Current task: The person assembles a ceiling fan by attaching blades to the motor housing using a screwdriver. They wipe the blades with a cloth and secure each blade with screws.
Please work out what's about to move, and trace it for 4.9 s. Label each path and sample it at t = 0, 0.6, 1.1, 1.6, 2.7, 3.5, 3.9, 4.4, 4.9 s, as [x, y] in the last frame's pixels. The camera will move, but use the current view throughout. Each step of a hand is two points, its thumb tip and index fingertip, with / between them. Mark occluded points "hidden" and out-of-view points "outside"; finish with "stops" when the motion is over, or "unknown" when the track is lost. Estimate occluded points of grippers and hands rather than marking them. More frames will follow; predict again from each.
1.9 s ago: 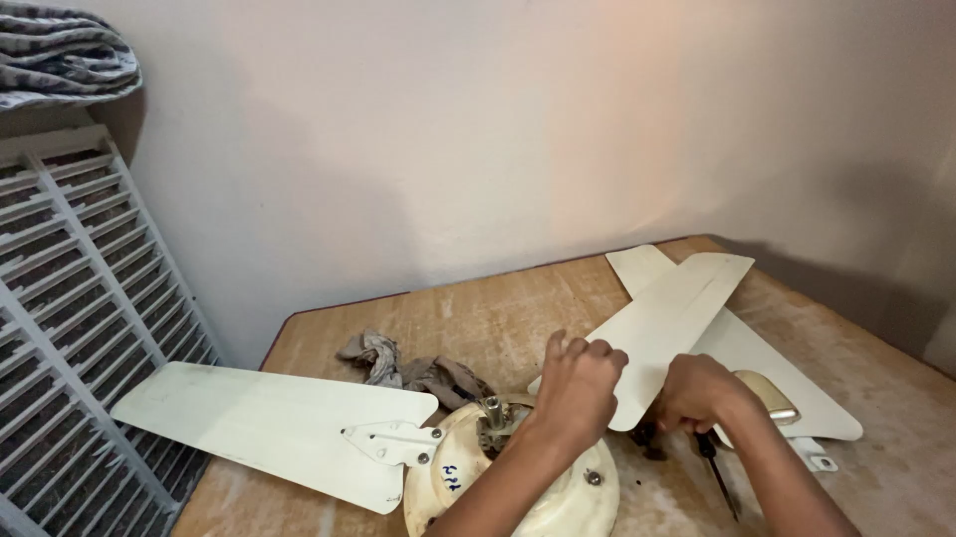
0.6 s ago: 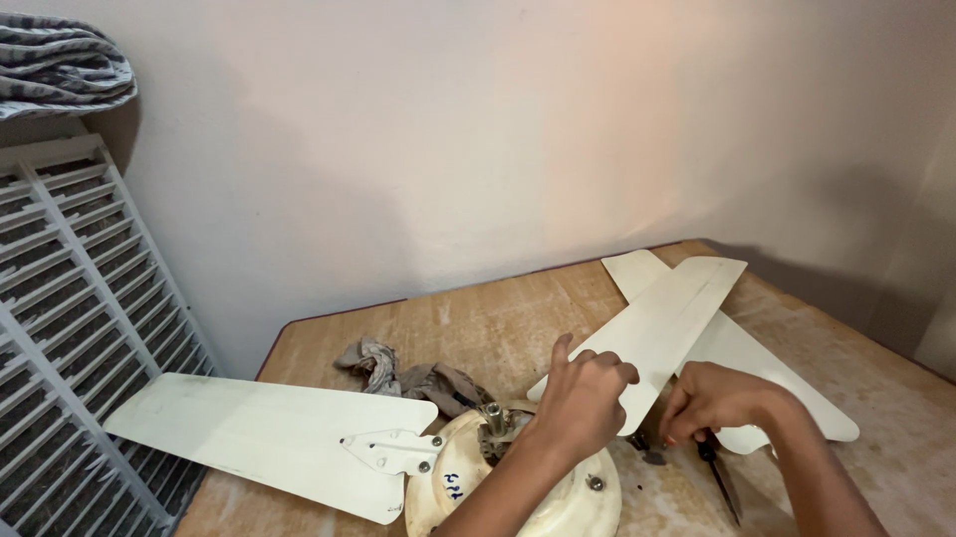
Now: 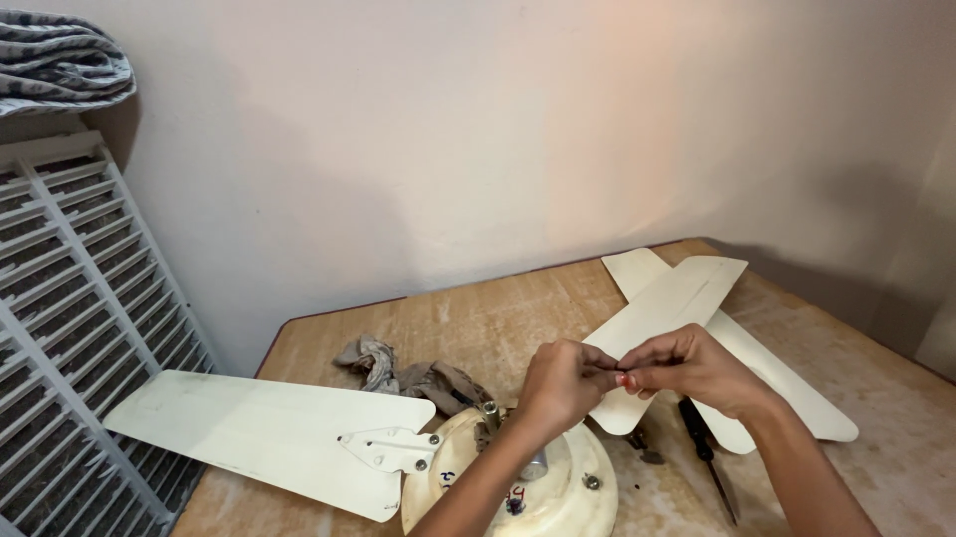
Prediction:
black-handled screwdriver: [708, 459] [708, 459] [705, 464] [726, 376] [763, 382] [654, 405] [625, 420] [625, 431] [629, 437]
cream fan blade with bracket: [662, 328] [662, 328] [662, 328] [661, 342] [823, 400] [783, 408] [775, 412] [773, 413] [775, 421]
small metal screw: [620, 367] [612, 366] [615, 380] hidden hidden [579, 388] hidden hidden hidden
left hand: [618, 380]/[616, 368] [620, 397]/[615, 390] [616, 391]/[612, 382] [587, 370]/[588, 365] [566, 416]/[572, 412] [573, 402]/[577, 366] [560, 420]/[566, 361] [577, 444]/[564, 419] [565, 442]/[578, 416]
right hand: [632, 377]/[620, 372] [688, 373]/[702, 381] [681, 432]/[709, 439] [668, 354]/[691, 357] [682, 356]/[716, 359] [598, 401]/[579, 374] [593, 436]/[576, 413] [599, 460]/[586, 437] [598, 460]/[588, 443]

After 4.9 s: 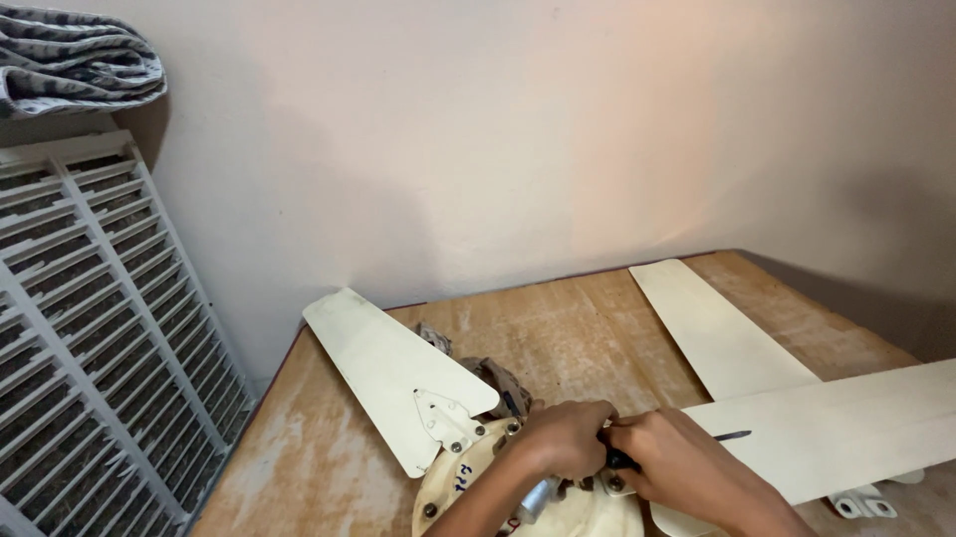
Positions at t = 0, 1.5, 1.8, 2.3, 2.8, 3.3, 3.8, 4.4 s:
black-handled screwdriver: [665, 450] [640, 351] [627, 373] [618, 381] [615, 385] [610, 383] stops
left hand: [593, 454]/[605, 429] [588, 462]/[596, 435] [591, 462]/[599, 426] [593, 464]/[598, 426] [594, 462]/[596, 422] [590, 456]/[586, 417] [617, 444]/[598, 417] [601, 426]/[608, 425]
right hand: [628, 474]/[618, 456] [631, 342]/[614, 303] [618, 354]/[609, 317] [609, 371]/[596, 332] [603, 374]/[593, 344] [594, 377]/[589, 349] [590, 382]/[586, 356] [605, 367]/[583, 334]

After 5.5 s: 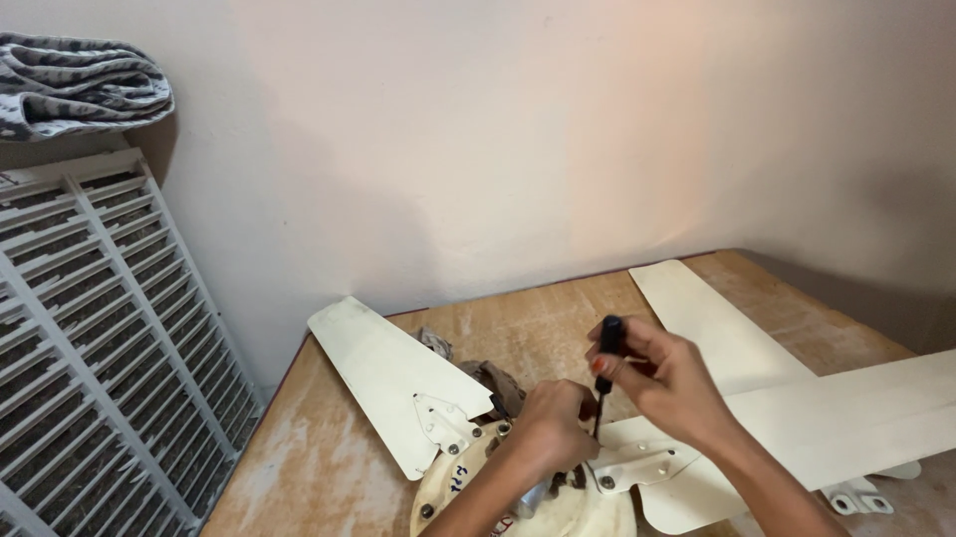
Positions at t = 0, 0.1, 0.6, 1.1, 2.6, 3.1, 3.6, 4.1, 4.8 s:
black-handled screwdriver: [603, 380] [622, 366] [662, 389] [679, 381] [673, 367] [647, 430] [653, 434] [664, 438] [652, 430]
cream ceiling fan motor with attached blade: [523, 494] [523, 494] [523, 494] [523, 494] [523, 494] [512, 494] [513, 491] [504, 489] [505, 487]
cream fan blade with bracket: [816, 430] [816, 430] [816, 430] [816, 430] [816, 430] [803, 439] [800, 438] [810, 469] [796, 455]
small metal screw: hidden hidden [579, 383] hidden [612, 342] [592, 414] hidden hidden hidden
left hand: [587, 447]/[586, 416] [580, 434]/[587, 399] [592, 416]/[575, 422] [568, 394]/[571, 385] [609, 357]/[598, 361] [586, 428]/[584, 418] [575, 439]/[565, 438] [579, 440]/[559, 418] [589, 446]/[572, 435]
right hand: [598, 364]/[591, 342] [616, 338]/[607, 320] [613, 372]/[619, 370] [631, 359]/[633, 355] [630, 349]/[628, 337] [604, 429]/[608, 430] [597, 448]/[605, 445] [616, 455]/[631, 447] [603, 458]/[605, 439]

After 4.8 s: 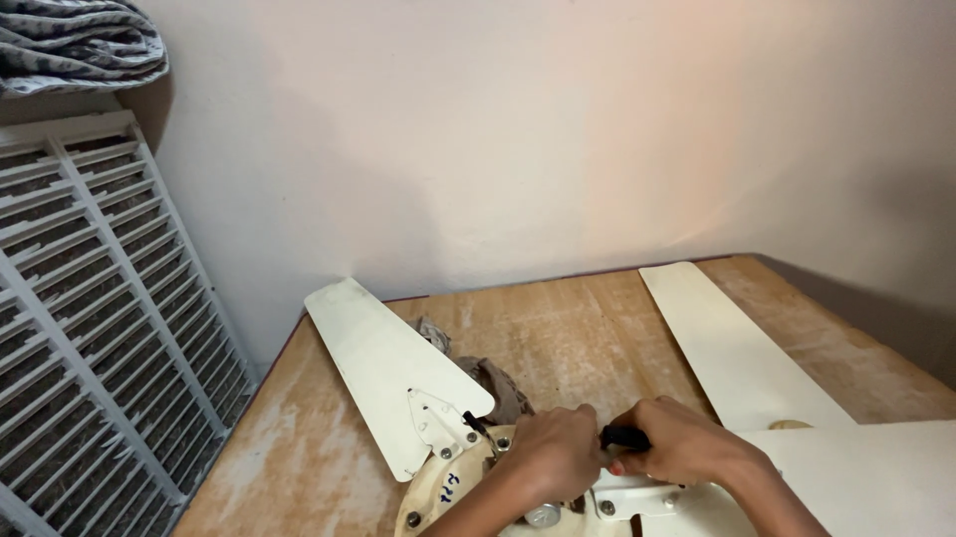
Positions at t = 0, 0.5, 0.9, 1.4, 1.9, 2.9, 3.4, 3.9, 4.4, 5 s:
black-handled screwdriver: [672, 447] [672, 441] [671, 417] [662, 420] [653, 439] [648, 438] [655, 442] [643, 386] [619, 397] [616, 400]
left hand: [604, 461]/[584, 446] [596, 459]/[591, 448] [596, 433]/[586, 426] [580, 440]/[595, 431] [593, 456]/[592, 446] [583, 473]/[579, 472] [590, 470]/[585, 464] [575, 470]/[576, 464] [587, 471]/[575, 454] [584, 471]/[573, 457]
right hand: [618, 474]/[620, 453] [616, 464]/[615, 441] [614, 422]/[609, 427] [612, 436]/[614, 428] [604, 462]/[600, 410] [599, 463]/[603, 417] [596, 466]/[611, 419] [637, 368]/[628, 329] [608, 392]/[619, 368] [603, 398]/[613, 373]

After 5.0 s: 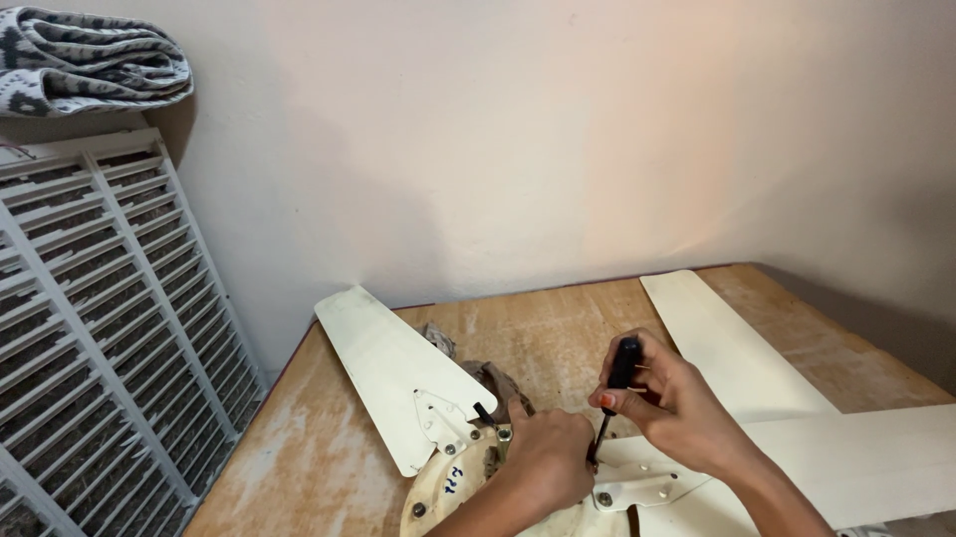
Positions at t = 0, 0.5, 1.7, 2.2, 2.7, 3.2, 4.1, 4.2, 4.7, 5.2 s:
left hand: [583, 472]/[572, 459] [586, 472]/[573, 462] [603, 446]/[586, 439] [594, 435]/[588, 436] [579, 438]/[591, 433] [610, 445]/[584, 439] [610, 433]/[583, 411] [607, 429]/[585, 409] [588, 434]/[585, 415] [596, 425]/[579, 402]
right hand: [598, 399]/[608, 375] [605, 396]/[606, 371] [603, 393]/[605, 364] [594, 393]/[606, 349] [607, 387]/[593, 357] [598, 389]/[600, 369] [595, 383]/[596, 362] [594, 384]/[596, 360] [595, 380]/[588, 355] [589, 383]/[596, 357]

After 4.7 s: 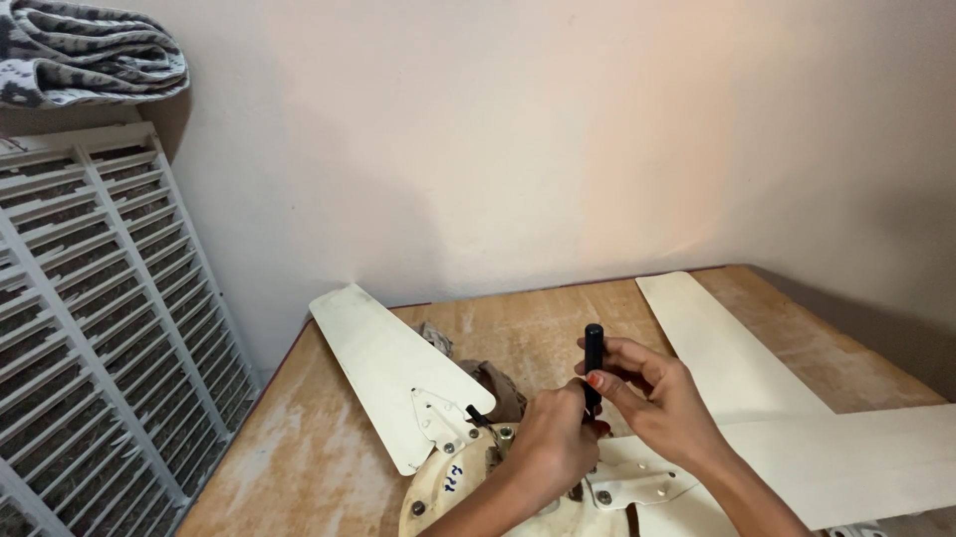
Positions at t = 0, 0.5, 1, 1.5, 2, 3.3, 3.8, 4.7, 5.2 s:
left hand: [584, 431]/[580, 412] [592, 422]/[575, 400] [594, 424]/[574, 398] [583, 420]/[583, 397] [601, 422]/[583, 400] [586, 423]/[579, 399] [589, 425]/[577, 389] [592, 419]/[583, 394] [600, 419]/[579, 388]
right hand: [591, 378]/[584, 353] [586, 381]/[592, 355] [586, 377]/[584, 357] [582, 381]/[589, 357] [589, 375]/[588, 346] [591, 372]/[584, 341] [583, 371]/[587, 349] [597, 368]/[588, 336] [589, 374]/[594, 337]

